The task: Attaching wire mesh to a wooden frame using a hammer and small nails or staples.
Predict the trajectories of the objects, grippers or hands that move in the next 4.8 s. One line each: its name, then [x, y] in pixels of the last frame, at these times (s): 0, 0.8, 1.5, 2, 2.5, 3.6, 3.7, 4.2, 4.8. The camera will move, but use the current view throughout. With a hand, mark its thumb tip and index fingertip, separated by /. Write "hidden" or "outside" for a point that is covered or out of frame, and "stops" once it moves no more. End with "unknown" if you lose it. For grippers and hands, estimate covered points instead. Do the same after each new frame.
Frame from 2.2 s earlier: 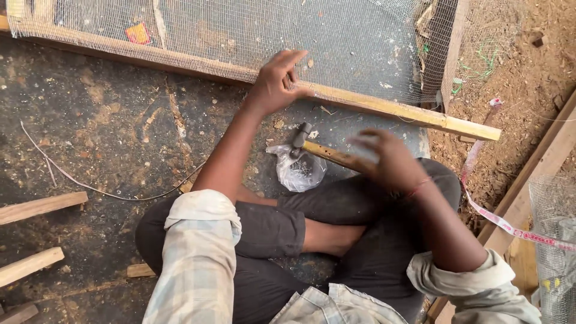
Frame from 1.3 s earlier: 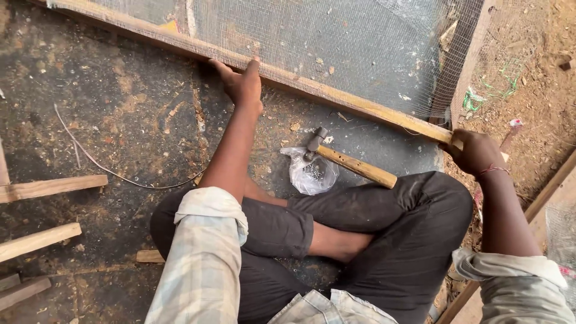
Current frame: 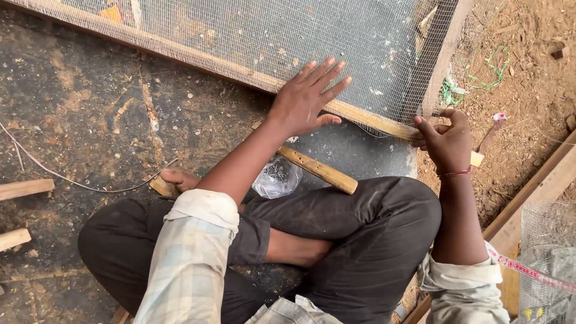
left hand: [340, 124]/[348, 75] [343, 119]/[351, 80] [341, 119]/[349, 81] [309, 125]/[309, 121] [275, 175]/[273, 173] [358, 114]/[357, 110] [365, 105]/[369, 96] [365, 107]/[365, 107] [362, 107]/[362, 104]
right hand: [417, 119]/[433, 113] [381, 106]/[372, 82] [377, 131]/[374, 96] [376, 135]/[375, 99] [377, 137]/[376, 101] stops

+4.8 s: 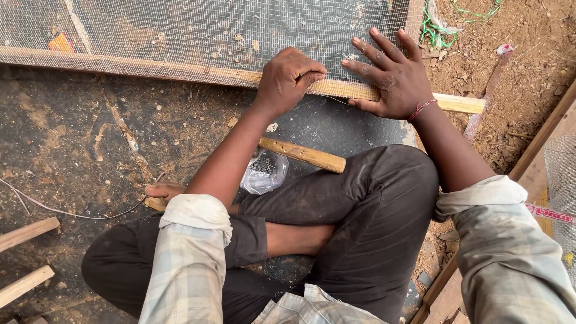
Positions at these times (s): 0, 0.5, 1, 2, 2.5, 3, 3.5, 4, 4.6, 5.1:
ball-peen hammer with wooden handle: [298, 152] [298, 152] [282, 147] [368, 84] [390, 77] [427, 87] [432, 87] [396, 61] [360, 80] [346, 101]
left hand: [324, 76]/[323, 73] [323, 82]/[321, 74] [321, 84]/[322, 66] [317, 80]/[307, 61] [317, 85]/[318, 46] [321, 103]/[319, 35] [319, 99]/[316, 34] [321, 102]/[318, 36] [317, 110]/[321, 33] [316, 112]/[321, 34]
right hand: [347, 105]/[342, 64] [349, 108]/[342, 65] [298, 158]/[291, 133] [354, 126]/[372, 75] [363, 126]/[395, 75] [376, 142]/[433, 96] [385, 139]/[451, 101] [376, 108]/[403, 52] [374, 91]/[372, 67] [360, 117]/[359, 89]

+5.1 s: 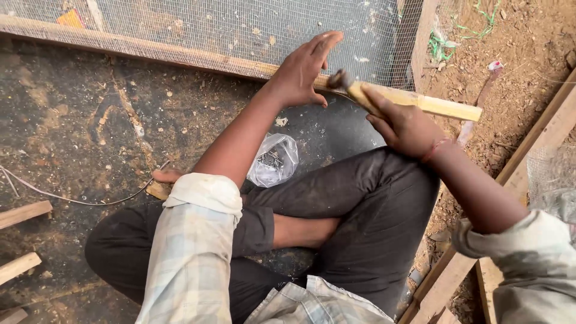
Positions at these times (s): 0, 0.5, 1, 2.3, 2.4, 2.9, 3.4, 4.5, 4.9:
ball-peen hammer with wooden handle: [364, 96] [378, 93] [420, 131] [480, 70] [458, 69] [444, 69] [436, 67] stops
left hand: [328, 109]/[339, 33] [328, 104]/[342, 33] [279, 158]/[279, 155] [383, 80]/[371, 86] [406, 79]/[402, 75] [398, 75]/[412, 54] [405, 70]/[405, 62] [406, 77]/[409, 71] [406, 76]/[404, 74]
right hand: [381, 110]/[382, 83] [386, 116]/[381, 79] [417, 160]/[426, 119] [429, 90]/[441, 72] [417, 90]/[422, 78] [402, 91]/[412, 97] stops

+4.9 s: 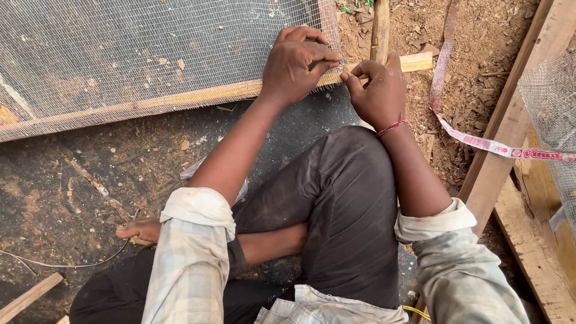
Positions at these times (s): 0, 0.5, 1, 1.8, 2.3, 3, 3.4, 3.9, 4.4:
ball-peen hammer with wooden handle: [380, 36] [379, 35] [379, 37] [372, 84] [366, 87] [462, 69] [395, 74] [391, 68] [393, 59]
small metal nail: [342, 62] [343, 64] [341, 65] [335, 71] [334, 69] hidden hidden hidden hidden
left hand: [338, 62]/[336, 59] [340, 66]/[337, 63] [335, 65]/[335, 63] [332, 69]/[324, 46] [335, 70]/[321, 51] [339, 99]/[328, 37] [339, 99]/[326, 36] [340, 98]/[329, 37] [342, 103]/[330, 31]
right hand: [343, 76]/[356, 79] [344, 77]/[356, 79] [343, 77]/[356, 79] [382, 122]/[388, 72] [375, 126]/[381, 76] [425, 128]/[463, 68] [393, 113]/[408, 65] [398, 102]/[400, 58] [399, 99]/[393, 52]

